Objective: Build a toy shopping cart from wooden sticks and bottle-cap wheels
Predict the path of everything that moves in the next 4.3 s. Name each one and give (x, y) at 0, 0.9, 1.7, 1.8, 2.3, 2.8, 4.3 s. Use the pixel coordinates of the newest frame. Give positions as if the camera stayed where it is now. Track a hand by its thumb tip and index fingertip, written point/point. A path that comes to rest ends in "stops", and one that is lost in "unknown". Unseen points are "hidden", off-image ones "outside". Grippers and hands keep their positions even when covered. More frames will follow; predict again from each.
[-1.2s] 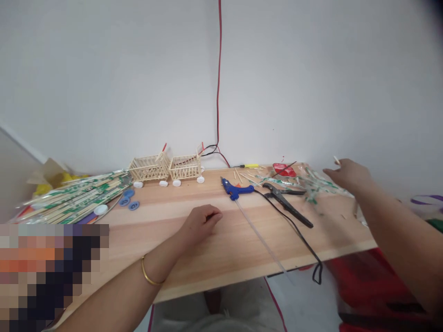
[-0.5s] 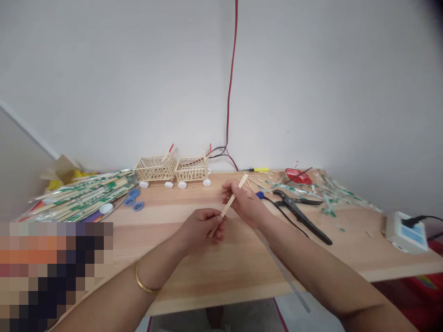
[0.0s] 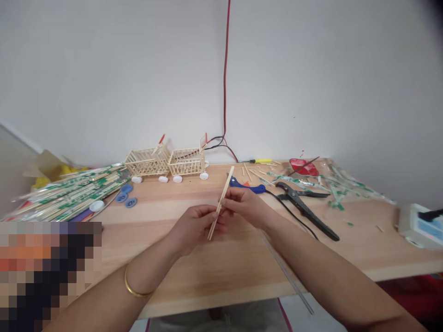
pair of wooden chopsticks: (221, 202) (166, 175) (167, 166) (167, 165) (168, 168) (168, 167) (198, 186)
left hand: (223, 213)/(225, 215) (170, 178)/(173, 177) (169, 172)/(172, 173) (170, 172)/(173, 173) (166, 171)/(169, 168) (164, 169)/(167, 170) (199, 193)/(196, 196)
right hand: (218, 201)/(220, 206) (221, 190)/(222, 191) (203, 168)/(204, 167) (203, 167)/(203, 167) (201, 166)/(203, 168) (202, 166)/(203, 167) (223, 171)/(220, 173)

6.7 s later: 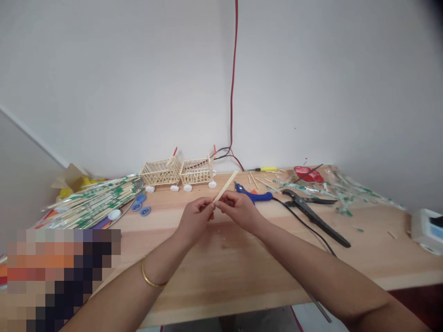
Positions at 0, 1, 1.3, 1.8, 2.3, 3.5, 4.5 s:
pair of wooden chopsticks: (217, 198) (215, 208) (216, 212) (220, 189) (217, 203) (225, 199) (192, 181)
left hand: (220, 203)/(219, 208) (208, 208)/(210, 212) (213, 212)/(213, 218) (206, 194)/(205, 186) (217, 201)/(219, 198) (218, 214)/(220, 220) (182, 183)/(181, 181)
right hand: (215, 203)/(218, 206) (228, 212)/(229, 216) (220, 214)/(222, 221) (222, 194)/(218, 199) (213, 201)/(211, 209) (228, 189)/(228, 194) (220, 179)/(219, 182)

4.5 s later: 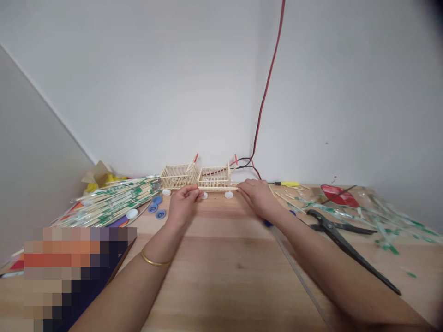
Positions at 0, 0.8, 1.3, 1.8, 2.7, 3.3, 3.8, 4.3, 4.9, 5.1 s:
right hand: (239, 190)/(238, 192) (237, 186)/(236, 189) (236, 185)/(235, 187) (235, 183)/(235, 185) stops

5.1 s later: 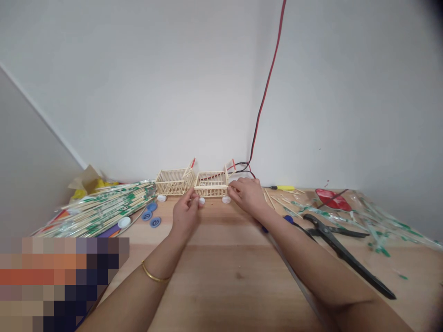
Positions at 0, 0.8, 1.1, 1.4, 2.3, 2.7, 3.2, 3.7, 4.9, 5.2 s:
pair of wooden chopsticks: (206, 187) (205, 187) (205, 186) (215, 201) (227, 211) (242, 228) (229, 228) (233, 234) (224, 225) (221, 222)
black cutting shears: (336, 243) (336, 243) (336, 243) (336, 243) (336, 243) (347, 248) (342, 247) hidden (266, 277) (265, 248)
left hand: (199, 197)/(197, 189) (199, 196)/(197, 188) (198, 196)/(196, 188) (212, 206)/(213, 195) (228, 217)/(228, 223) (245, 233)/(245, 237) (232, 233)/(235, 237) (237, 239)/(239, 243) (228, 229)/(231, 232) (224, 227)/(229, 228)
right hand: (231, 187)/(232, 191) (232, 188)/(233, 192) (232, 187)/(233, 193) (236, 199)/(240, 202) (319, 227)/(314, 218) (340, 254)/(335, 224) (340, 256)/(337, 235) unknown

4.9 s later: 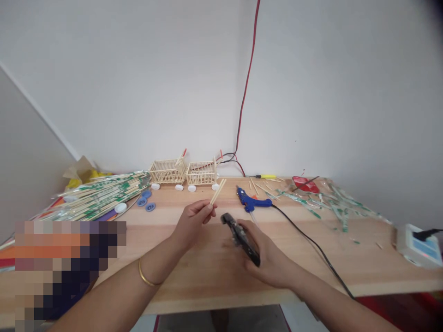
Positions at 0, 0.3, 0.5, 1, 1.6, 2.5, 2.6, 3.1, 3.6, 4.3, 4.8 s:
pair of wooden chopsticks: (211, 203) (208, 201) (211, 203) (215, 206) (217, 206) (212, 214) (210, 219) (208, 221) (214, 202) (211, 205) (207, 210)
black cutting shears: (242, 238) (243, 217) (236, 216) (230, 219) (230, 220) (236, 230) (236, 232) (234, 231) (235, 219) (232, 224) (226, 225)
left hand: (214, 205)/(217, 209) (211, 203)/(215, 206) (213, 206)/(219, 209) (217, 209)/(223, 213) (217, 210)/(222, 216) (219, 212)/(216, 223) (219, 214)/(214, 225) (219, 215)/(213, 224) (211, 204)/(209, 209) (254, 243)/(254, 262) (248, 236)/(254, 257)
right hand: (252, 261)/(235, 225) (247, 235)/(238, 213) (240, 232)/(234, 213) (235, 233)/(235, 223) (234, 234)/(240, 231) (226, 235)/(239, 242) (225, 235)/(237, 244) (225, 234)/(238, 244) (225, 218)/(238, 234) (218, 212)/(226, 232) (215, 219)/(226, 235)

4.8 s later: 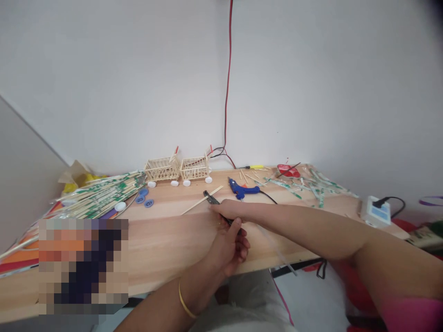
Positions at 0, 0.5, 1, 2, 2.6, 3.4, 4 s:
black cutting shears: (219, 209) (219, 209) (220, 208) (226, 206) (229, 207) (227, 205) (230, 203)
left hand: (239, 218)/(244, 233) (240, 220)/(243, 233) (240, 219)/(245, 235) (206, 196)/(204, 202) (209, 197)/(205, 203) (209, 202)/(202, 205) (207, 203)/(201, 207)
right hand: (210, 207)/(220, 219) (211, 209)/(220, 220) (211, 207)/(220, 219) (216, 208)/(229, 217) (217, 209)/(231, 219) (217, 211)/(231, 216) (222, 204)/(232, 215)

